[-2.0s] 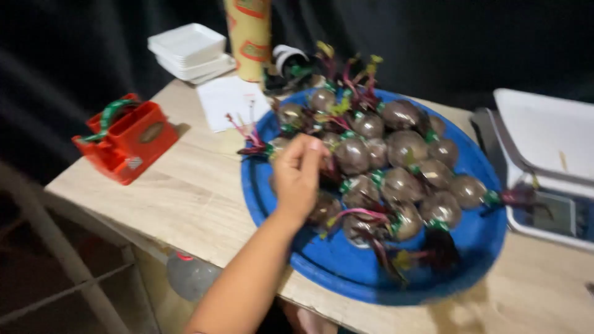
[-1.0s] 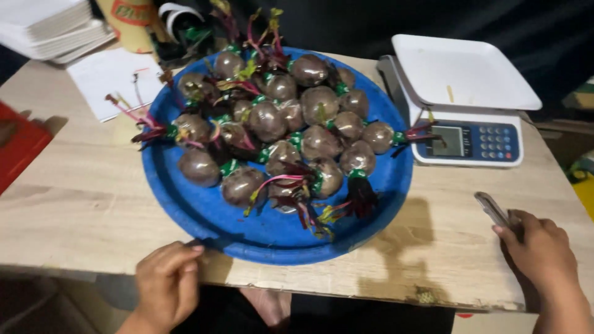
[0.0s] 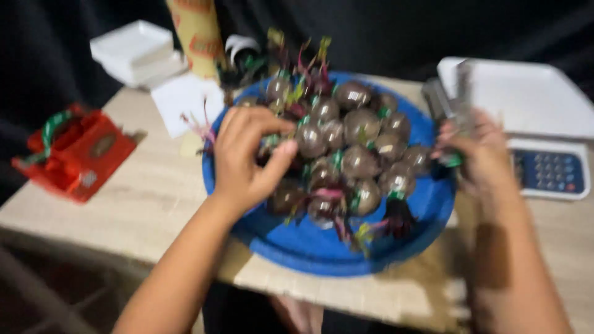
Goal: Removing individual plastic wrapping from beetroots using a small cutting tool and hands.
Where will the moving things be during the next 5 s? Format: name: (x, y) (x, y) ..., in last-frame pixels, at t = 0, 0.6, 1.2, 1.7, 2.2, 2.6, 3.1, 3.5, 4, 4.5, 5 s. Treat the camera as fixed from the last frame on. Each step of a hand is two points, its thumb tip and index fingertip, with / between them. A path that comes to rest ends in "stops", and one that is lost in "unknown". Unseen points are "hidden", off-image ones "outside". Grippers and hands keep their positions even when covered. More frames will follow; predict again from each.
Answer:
utility knife with green slider: (459, 116) (444, 128) (375, 178) (350, 183) (351, 186) (444, 136) (431, 156) (431, 161) (423, 147) (418, 131) (375, 149)
plastic-wrapped beetroot with long leafy stem: (366, 197) (366, 197) (366, 197) (366, 197) (367, 197) (404, 157) (394, 155) (392, 158) (362, 136) (332, 133) (327, 130)
green tape strip: (354, 200) (354, 200) (354, 200) (354, 200) (382, 171) (410, 144) (412, 134) (414, 133) (384, 114) (336, 105) (340, 107)
left hand: (293, 144)/(290, 135) (315, 124)/(321, 123) (294, 115)/(302, 115) (299, 119)/(304, 117) (298, 120)/(305, 119) (277, 112)/(290, 109) (389, 185)/(365, 133) (361, 152)/(375, 158) (355, 147)/(354, 126) (355, 152)/(327, 114) (344, 154)/(316, 111)
right hand: (440, 143)/(454, 126) (448, 137)/(446, 124) (367, 216)/(381, 181) (360, 221)/(368, 182) (362, 218)/(367, 181) (390, 169)/(415, 134) (402, 159)/(415, 147) (411, 170)/(408, 149) (402, 157)/(409, 138) (400, 155)/(405, 123) (380, 171)/(378, 147)

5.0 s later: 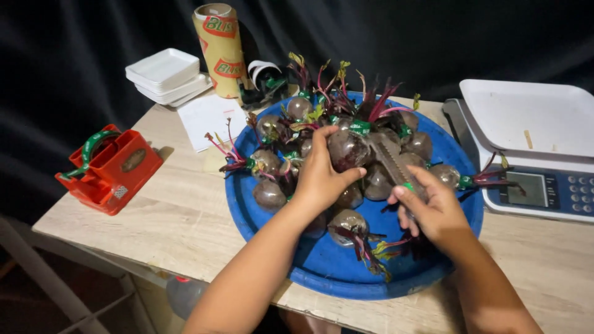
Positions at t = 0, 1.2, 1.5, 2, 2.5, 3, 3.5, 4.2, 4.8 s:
utility knife with green slider: (394, 167) (473, 147) (486, 165) (464, 178) (456, 176) (430, 173) (419, 162) (415, 162) (435, 153)
plastic-wrapped beetroot with long leafy stem: (348, 150) (367, 150) (373, 160) (374, 161) (374, 160) (378, 165) (367, 156) (367, 155) (358, 150)
green tape strip: (360, 127) (367, 125) (377, 136) (379, 140) (378, 139) (388, 142) (374, 130) (380, 134) (372, 130)
left hand: (364, 174)/(336, 131) (374, 165)/(361, 139) (383, 183)/(357, 139) (385, 186)/(360, 137) (386, 186)/(360, 137) (388, 188)/(366, 142) (381, 174)/(354, 136) (375, 161)/(357, 149) (365, 158)/(349, 140)
right hand: (400, 190)/(397, 165) (439, 181)/(445, 149) (446, 173)/(450, 175) (423, 176)/(423, 183) (416, 179)/(418, 182) (413, 185)/(421, 170) (424, 175)/(421, 157) (417, 178)/(418, 160) (417, 190)/(419, 146)

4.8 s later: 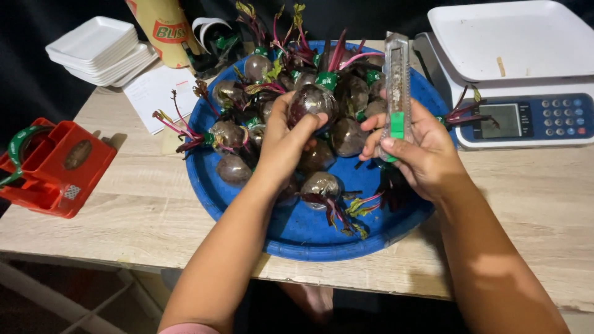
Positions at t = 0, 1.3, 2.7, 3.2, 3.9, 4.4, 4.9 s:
utility knife with green slider: (397, 97) (374, 115) (372, 113) (363, 118) (369, 116) (367, 117) (364, 115)
plastic-wrapped beetroot with long leafy stem: (313, 107) (302, 99) (305, 100) (310, 102) (303, 99) (309, 99) (305, 104)
green tape strip: (326, 81) (312, 62) (316, 67) (324, 69) (314, 65) (316, 67) (310, 71)
left hand: (322, 115)/(306, 97) (315, 110)/(286, 73) (307, 111)/(293, 80) (311, 113)/(298, 82) (314, 115)/(283, 74) (314, 113)/(300, 83) (305, 94)/(302, 90)
right hand: (381, 142)/(380, 93) (386, 132)/(378, 123) (383, 129)/(374, 121) (378, 134)/(371, 122) (381, 132)/(373, 121) (379, 133)/(370, 122) (375, 133)/(371, 118)

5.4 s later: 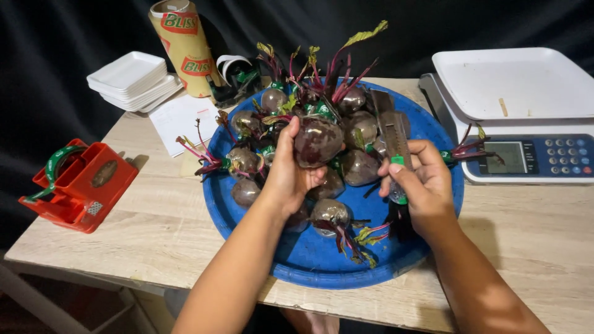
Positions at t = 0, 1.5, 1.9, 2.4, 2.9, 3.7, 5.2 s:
utility knife with green slider: (394, 147) (377, 153) (379, 150) (384, 152) (419, 148) (453, 134) (421, 147)
plastic-wrapped beetroot with long leafy stem: (317, 142) (318, 138) (319, 137) (322, 143) (345, 151) (328, 140) (388, 149)
green tape strip: (327, 110) (334, 111) (333, 109) (334, 116) (358, 123) (342, 119) (404, 126)
left hand: (294, 112)/(329, 140) (346, 154)/(305, 115) (333, 133)/(318, 126) (304, 115)/(326, 141) (336, 133)/(345, 146) (334, 143)/(318, 116) (350, 149)/(355, 154)
right hand: (393, 164)/(394, 148) (379, 163)/(382, 144) (386, 161)/(386, 143) (391, 161)/(389, 145) (390, 162)/(395, 159) (441, 143)/(421, 141) (400, 152)/(410, 145)

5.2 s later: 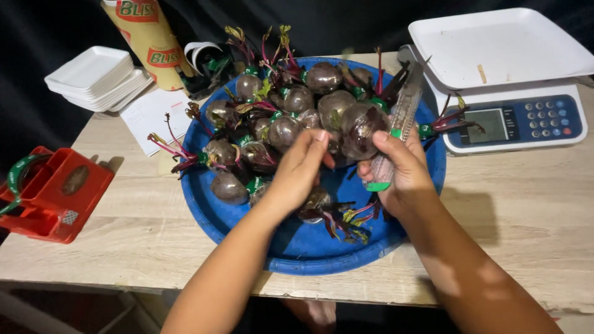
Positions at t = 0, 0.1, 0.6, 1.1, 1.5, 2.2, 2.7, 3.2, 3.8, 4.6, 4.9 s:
utility knife with green slider: (397, 125) (392, 128) (378, 133) (392, 124) (398, 111) (385, 110) (392, 111) (408, 115) (406, 118) (407, 116) (421, 107)
plastic-wrapped beetroot with long leafy stem: (364, 130) (355, 134) (339, 140) (316, 132) (332, 145) (311, 139) (302, 135) (319, 140) (313, 140) (299, 134) (280, 126)
green tape strip: (379, 104) (370, 106) (348, 111) (326, 105) (346, 117) (339, 122) (338, 120) (353, 123) (349, 122) (346, 121) (382, 120)
left hand: (323, 134)/(331, 138) (325, 133)/(344, 161) (329, 129)/(332, 148) (328, 136)/(316, 130) (348, 160)/(325, 133) (308, 118)/(318, 139) (274, 112)/(325, 141) (293, 121)/(329, 142) (293, 115)/(323, 142) (274, 111)/(320, 137) (256, 104)/(303, 129)
right hand: (376, 132)/(387, 123) (369, 138)/(379, 124) (351, 149)/(370, 131) (394, 121)/(390, 112) (359, 124)/(367, 131) (357, 127)/(357, 131) (364, 129)/(364, 131) (377, 127)/(380, 130) (377, 131)/(380, 132) (383, 130)/(383, 133) (395, 120)/(395, 122)

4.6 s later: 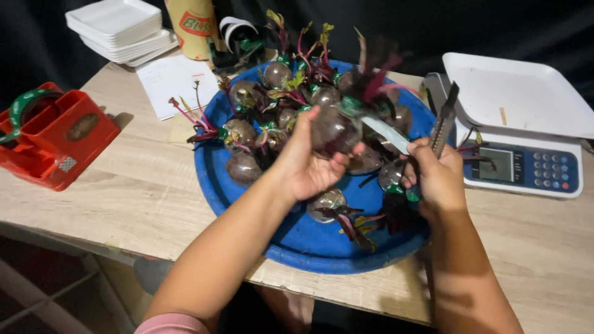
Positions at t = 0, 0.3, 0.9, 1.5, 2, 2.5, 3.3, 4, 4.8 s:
utility knife with green slider: (438, 137) (452, 132) (482, 119) (404, 159) (426, 136) (412, 122) (419, 125) (387, 164) (413, 133)
plastic-wrapped beetroot with long leafy stem: (335, 131) (319, 118) (319, 114) (327, 116) (346, 124) (347, 131) (348, 131) (343, 126) (355, 137)
green tape strip: (381, 129) (411, 136) (417, 133) (380, 175) (374, 174) (370, 178) stops
left hand: (317, 103)/(354, 138) (302, 92)/(340, 127) (310, 93)/(317, 104) (336, 110)/(325, 104) (363, 143)/(330, 100) (369, 153)/(330, 109) (365, 141)/(332, 120) (362, 141)/(338, 116) (372, 152)/(339, 115)
right hand: (411, 146)/(410, 148) (424, 139)/(423, 140) (446, 132)/(452, 135) (381, 177)/(380, 174) (388, 147)/(395, 140) (391, 123)/(392, 117) (379, 131)/(381, 129) (362, 164)/(363, 162) (381, 142)/(387, 144)

